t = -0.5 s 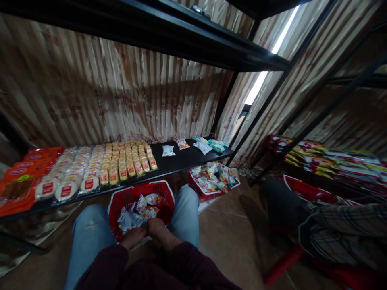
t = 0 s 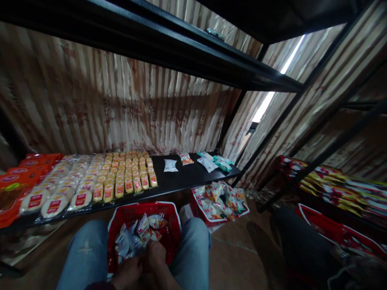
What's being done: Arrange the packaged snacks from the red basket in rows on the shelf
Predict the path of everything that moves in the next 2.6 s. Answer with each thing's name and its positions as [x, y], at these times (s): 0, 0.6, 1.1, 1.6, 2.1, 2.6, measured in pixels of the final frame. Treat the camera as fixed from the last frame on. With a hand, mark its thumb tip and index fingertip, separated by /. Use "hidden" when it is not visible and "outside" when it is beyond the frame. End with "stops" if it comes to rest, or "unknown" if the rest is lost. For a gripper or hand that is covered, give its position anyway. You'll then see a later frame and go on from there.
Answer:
left hand: [139, 263]/[144, 267] [152, 200]/[158, 192] [157, 189]/[160, 181] stops
right hand: [152, 247]/[149, 247] [163, 166]/[161, 164] [156, 155]/[154, 156] [153, 155]/[152, 155] [152, 153]/[149, 154] [153, 150]/[150, 151]

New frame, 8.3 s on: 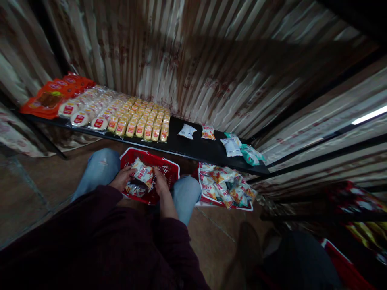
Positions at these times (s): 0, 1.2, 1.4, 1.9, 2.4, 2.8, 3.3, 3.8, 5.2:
white and orange snack bag: [143, 172] [145, 176] [145, 176] [146, 178] [157, 170] [169, 163] [183, 145] [187, 120] [178, 112]
left hand: [137, 170]/[136, 169] [145, 172]/[144, 172] [144, 171]/[143, 173] [146, 167]/[146, 169] [158, 159]/[155, 158] [177, 151]/[174, 153] [186, 135]/[184, 137] [186, 123]/[183, 127] [179, 115]/[178, 116]

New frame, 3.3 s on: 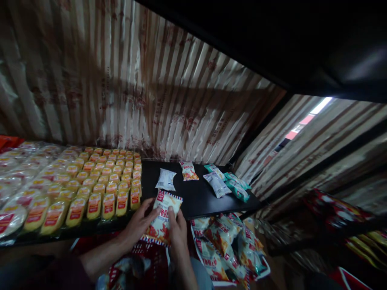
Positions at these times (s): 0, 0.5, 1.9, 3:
white and orange snack bag: [162, 217] [161, 176] [148, 167] [154, 202]
white snack bag with blue print: [166, 180] [166, 180] [166, 180] [178, 173]
left hand: [163, 207]/[162, 202] [160, 183]/[158, 184] [149, 172]/[149, 171] [151, 195]/[154, 194]
right hand: [172, 206]/[169, 203] [171, 172]/[169, 169] [148, 185]/[151, 173] [166, 177]/[168, 173]

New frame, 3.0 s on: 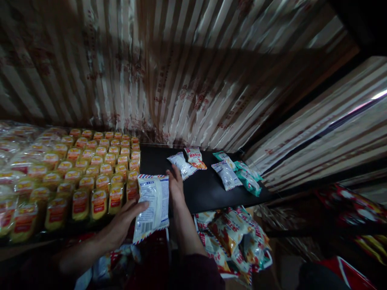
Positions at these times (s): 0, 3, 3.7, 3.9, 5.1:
white and orange snack bag: [152, 206] outside hidden hidden outside
left hand: [148, 200]/[152, 194] outside outside/[83, 286] outside/[89, 287] outside
right hand: [167, 171]/[170, 164] [104, 285]/outside unknown

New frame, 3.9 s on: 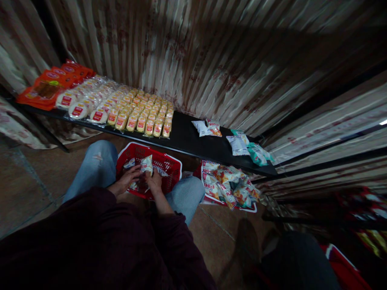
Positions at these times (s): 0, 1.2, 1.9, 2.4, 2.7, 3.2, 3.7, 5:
white and orange snack bag: hidden [138, 167] [148, 166] [145, 168] [155, 165] [179, 148] [187, 133] [186, 112]
left hand: [142, 171]/[141, 167] [138, 170]/[139, 170] [139, 170]/[142, 166] [143, 170]/[142, 167] [152, 167]/[149, 163] [172, 151]/[171, 146] [181, 141]/[180, 134] [188, 118]/[186, 116]

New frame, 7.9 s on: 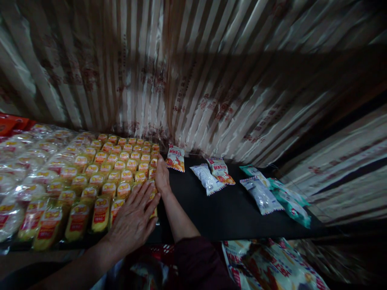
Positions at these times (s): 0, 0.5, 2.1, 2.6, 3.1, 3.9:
white and orange snack bag: [176, 159] [176, 159] [177, 157] [171, 154] [169, 156] [168, 164]
left hand: [157, 216]/[161, 195] [155, 217]/[159, 196] [161, 279]/[183, 271] unknown
right hand: [162, 159]/[156, 153] [161, 151]/[157, 147] [174, 162]/[179, 155] [167, 162]/[171, 153] [169, 165]/[172, 156] outside/[148, 277]

